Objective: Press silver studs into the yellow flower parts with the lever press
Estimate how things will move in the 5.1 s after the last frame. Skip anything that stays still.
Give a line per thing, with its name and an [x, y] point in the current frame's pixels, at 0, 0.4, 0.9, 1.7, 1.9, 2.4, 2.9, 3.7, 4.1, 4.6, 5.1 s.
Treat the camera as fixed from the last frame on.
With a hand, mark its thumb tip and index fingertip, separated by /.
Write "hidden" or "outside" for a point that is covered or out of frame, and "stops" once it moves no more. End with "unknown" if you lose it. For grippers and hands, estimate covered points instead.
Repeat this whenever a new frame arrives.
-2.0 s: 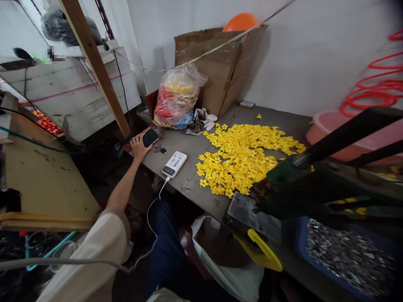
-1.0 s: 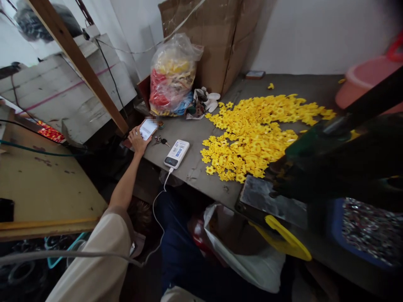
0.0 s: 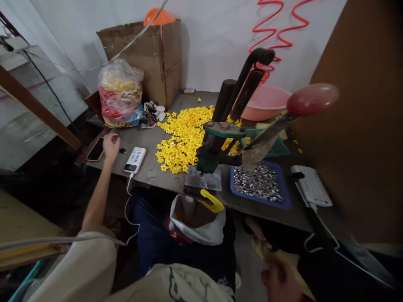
press lever with red knob: [296, 111] [296, 111] [296, 111] [296, 111] [296, 111] [296, 111] [288, 105] [283, 103] stops
yellow flower part: hidden hidden hidden [192, 174] [196, 184] [198, 180] [201, 175] hidden hidden hidden hidden
yellow flower part: hidden hidden hidden hidden hidden hidden hidden [186, 208] [191, 192] [202, 194] [196, 179]
left hand: [120, 141]/[118, 137] [181, 175]/[185, 169] [171, 155]/[176, 156] [197, 180]/[195, 172] [200, 188]/[198, 180] [198, 184]/[197, 176] [200, 178]/[200, 172] [195, 207]/[198, 199] [198, 198]/[200, 187] [209, 199]/[205, 185] [198, 184]/[197, 175]

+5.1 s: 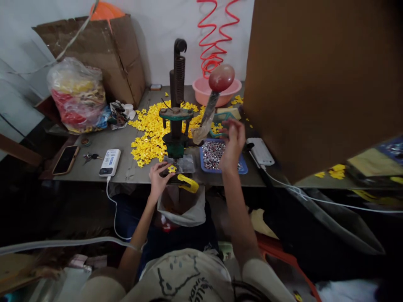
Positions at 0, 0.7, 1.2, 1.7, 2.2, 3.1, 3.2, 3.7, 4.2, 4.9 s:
press lever with red knob: [217, 88] [219, 133] [216, 89] [216, 89] [216, 89] [216, 89] [216, 89] [216, 89] [217, 159] [214, 89]
yellow flower part: hidden hidden hidden [150, 165] [152, 165] [170, 173] [171, 171] [174, 165] [174, 164] hidden
left hand: [174, 172]/[172, 165] [175, 179]/[174, 172] [148, 166]/[145, 160] [147, 162]/[150, 159] [155, 168]/[154, 160] [174, 175]/[173, 168] [173, 174]/[172, 167] [175, 167]/[174, 162] [174, 165]/[174, 162] [167, 182]/[168, 179]
right hand: [231, 125]/[224, 122] [231, 141]/[216, 130] [217, 161]/[215, 158] [222, 154]/[219, 152] [198, 162]/[197, 162] [172, 169]/[171, 171] [176, 167]/[174, 169] [247, 97]/[227, 96] [248, 161]/[207, 153] [221, 152]/[217, 151]

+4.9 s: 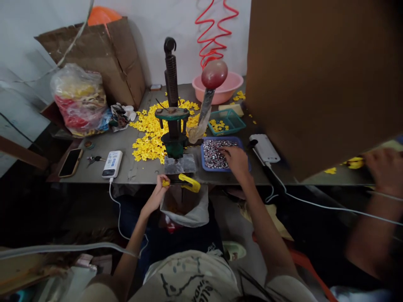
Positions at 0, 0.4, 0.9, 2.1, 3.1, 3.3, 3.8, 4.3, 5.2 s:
press lever with red knob: [211, 86] [211, 86] [211, 86] [211, 88] [210, 86] [210, 86] [210, 86] [210, 86] [213, 153]
yellow flower part: [166, 183] [173, 176] [172, 173] [176, 162] hidden hidden hidden hidden hidden
yellow flower part: hidden hidden hidden hidden [162, 160] [158, 162] [171, 168] [174, 169] [175, 165]
left hand: [168, 182]/[169, 179] [177, 180]/[175, 174] [177, 176]/[174, 167] [177, 165]/[174, 161] [161, 164]/[164, 157] [160, 163]/[161, 159] [174, 172]/[171, 163] [177, 172]/[175, 165] [175, 168]/[173, 163]
right hand: [222, 150]/[219, 149] [188, 167]/[187, 168] [174, 171]/[176, 173] [239, 58]/[208, 73] [219, 157]/[217, 157] [221, 151]/[220, 152] [180, 165]/[181, 166] [180, 164]/[178, 166] [249, 152]/[215, 130]

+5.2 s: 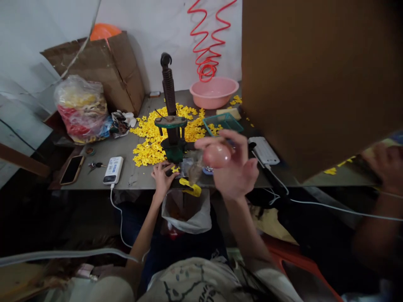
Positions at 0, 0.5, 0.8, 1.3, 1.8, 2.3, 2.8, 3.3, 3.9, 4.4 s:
press lever with red knob: [212, 158] [209, 92] [209, 92] [209, 92] [209, 92] [209, 92] [209, 92] [215, 167] [210, 89] [210, 89]
yellow flower part: hidden hidden hidden [146, 162] [172, 167] [176, 173] [175, 170] [177, 167] [179, 211] hidden
yellow flower part: hidden hidden hidden hidden [166, 171] [168, 176] [166, 174] [167, 186] [168, 202] [170, 188]
left hand: [175, 172]/[174, 167] [154, 176]/[155, 171] [150, 163]/[150, 154] [152, 163]/[148, 156] [174, 171]/[173, 165] [179, 176]/[178, 171] [177, 173]/[175, 168] [177, 169]/[174, 169] [173, 206]/[175, 193] [176, 193]/[173, 186]
right hand: [245, 156]/[212, 135] [218, 164]/[217, 159] [219, 160]/[217, 159] [218, 159]/[216, 158] [216, 155]/[215, 155] [178, 170]/[178, 171] [186, 159]/[184, 163] [229, 135]/[197, 137] [218, 162]/[217, 160] [207, 161]/[206, 159]

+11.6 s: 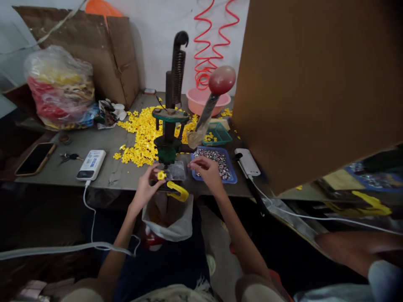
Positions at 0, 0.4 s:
left hand: [166, 179]/[163, 167] [172, 181]/[172, 174]
right hand: [190, 164]/[190, 165] [167, 175]/[168, 177]

